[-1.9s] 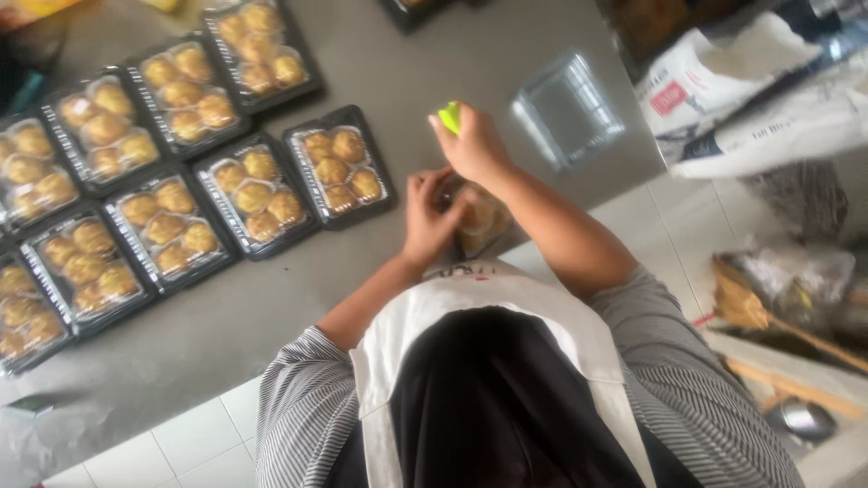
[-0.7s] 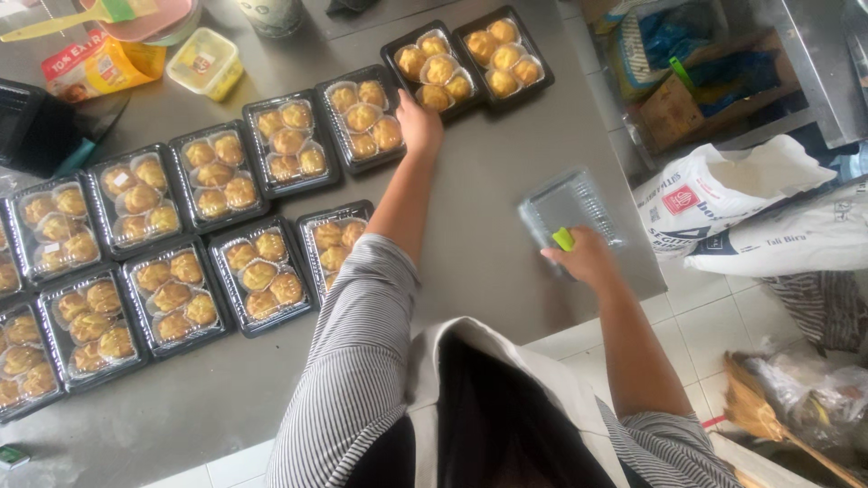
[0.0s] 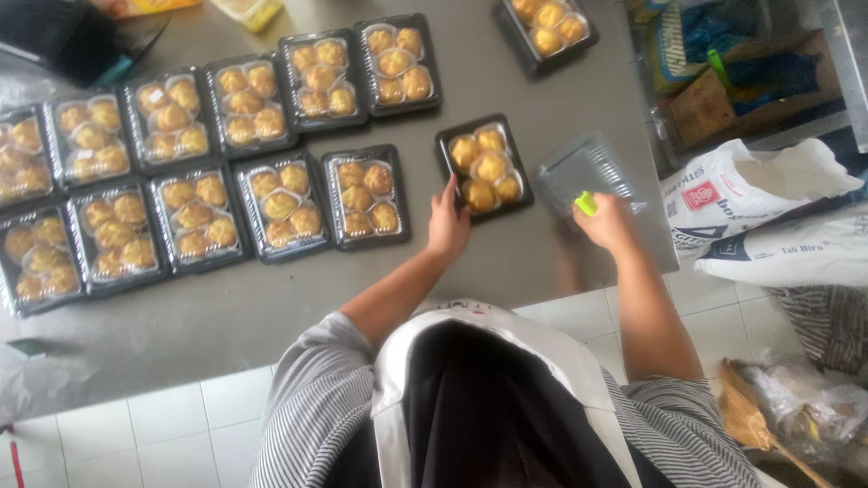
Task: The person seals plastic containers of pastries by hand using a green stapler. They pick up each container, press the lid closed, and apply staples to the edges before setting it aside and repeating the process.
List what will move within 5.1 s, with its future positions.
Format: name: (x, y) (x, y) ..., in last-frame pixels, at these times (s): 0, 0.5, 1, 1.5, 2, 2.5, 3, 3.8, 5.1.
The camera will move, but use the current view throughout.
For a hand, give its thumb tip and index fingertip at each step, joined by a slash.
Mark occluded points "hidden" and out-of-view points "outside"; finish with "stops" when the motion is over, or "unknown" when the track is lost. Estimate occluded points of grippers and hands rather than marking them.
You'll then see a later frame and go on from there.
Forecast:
green stapler: (586, 205) (593, 183) (615, 162) (706, 176) (544, 202) (519, 173) (514, 154) (430, 164) (575, 220)
black pastry container: (484, 168) (493, 212) (499, 195) (499, 195) (490, 210) (487, 235) (478, 244) (468, 248) (527, 242)
clear plastic lid: hidden hidden (629, 156) (675, 137) (514, 201) (506, 226) (472, 231) (457, 239) (562, 225)
left hand: (465, 212)/(450, 176) (522, 247)/(529, 206) (557, 204)/(585, 169) (559, 165)/(570, 138) (454, 165)/(440, 149) (460, 204)/(451, 190) (454, 226)/(453, 231) (448, 225)/(448, 229) (484, 200)/(488, 193)
right hand: (571, 209)/(581, 208) (576, 197)/(581, 190) (591, 173)/(594, 165) (662, 161)/(673, 156) (527, 206)/(543, 204) (500, 181)/(511, 181) (491, 156)/(497, 159) (409, 172)/(423, 173) (551, 228)/(556, 213)

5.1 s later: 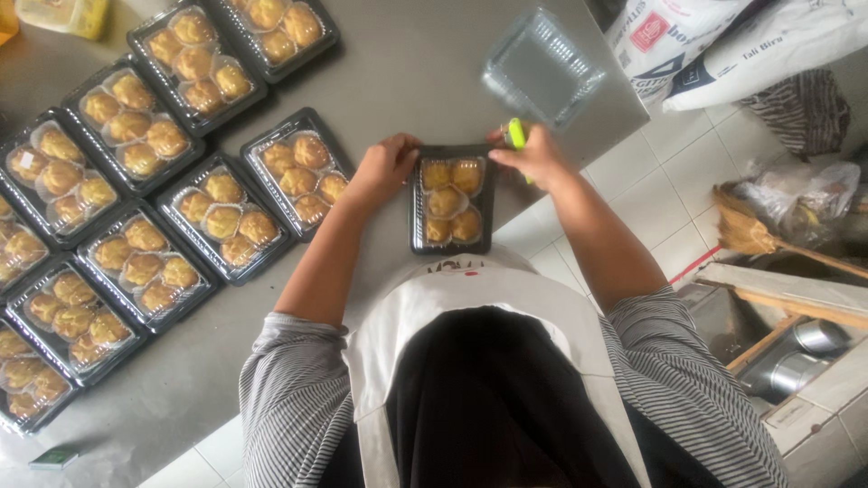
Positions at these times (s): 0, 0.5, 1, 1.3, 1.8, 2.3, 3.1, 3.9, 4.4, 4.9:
green stapler: (515, 134) (488, 148) (436, 95) (420, 99) (485, 69) (510, 116) (624, 55) (496, 120) (477, 106) (390, 87)
black pastry container: (452, 199) (439, 213) (446, 207) (450, 207) (401, 160) (300, 154) stops
black pastry container: outside outside outside outside outside outside (401, 78) (447, 181) (433, 194) (442, 198)
clear plastic lid: (452, 199) (438, 213) (445, 207) (450, 208) (401, 160) (300, 154) stops
clear plastic lid: hidden hidden hidden hidden hidden (512, 101) (583, 18) (451, 176) (444, 185) (457, 188)
left hand: (413, 152)/(415, 142) (412, 175)/(411, 167) (431, 164)/(427, 169) (433, 169)/(426, 169) (391, 140)/(364, 120) outside (398, 138)/(394, 140) (412, 140)/(394, 127) (416, 149)/(415, 156) (424, 155)/(419, 160)
right hand: (493, 153)/(494, 134) (475, 172)/(475, 154) (422, 95)/(429, 98) (403, 102)/(421, 106) (468, 94)/(484, 65) (502, 140)/(508, 123) (582, 56)/(594, 50) (478, 122)/(504, 116) (454, 117)/(469, 110) (374, 94)/(391, 76)

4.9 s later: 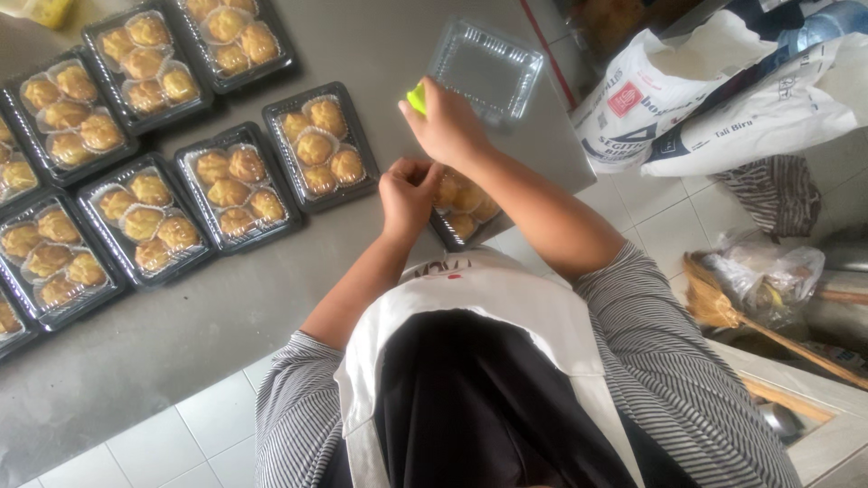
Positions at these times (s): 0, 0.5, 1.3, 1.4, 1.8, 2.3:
green stapler: (418, 99) (460, 93) (524, 185) (528, 159) (514, 140) (469, 84)
black pastry container: (465, 203) (452, 186) (450, 207) (453, 188) (457, 206) (460, 201)
clear plastic lid: (465, 203) (452, 186) (450, 207) (453, 188) (457, 206) (460, 201)
left hand: (439, 168)/(433, 172) (404, 180)/(404, 188) (467, 156)/(465, 154) (455, 137)/(456, 137) (423, 155)/(419, 157) (446, 168)/(439, 176)
right hand: (402, 102)/(420, 90) (430, 104)/(437, 107) (503, 187)/(509, 183) (508, 165)/(516, 157) (497, 158)/(500, 135) (449, 87)/(453, 85)

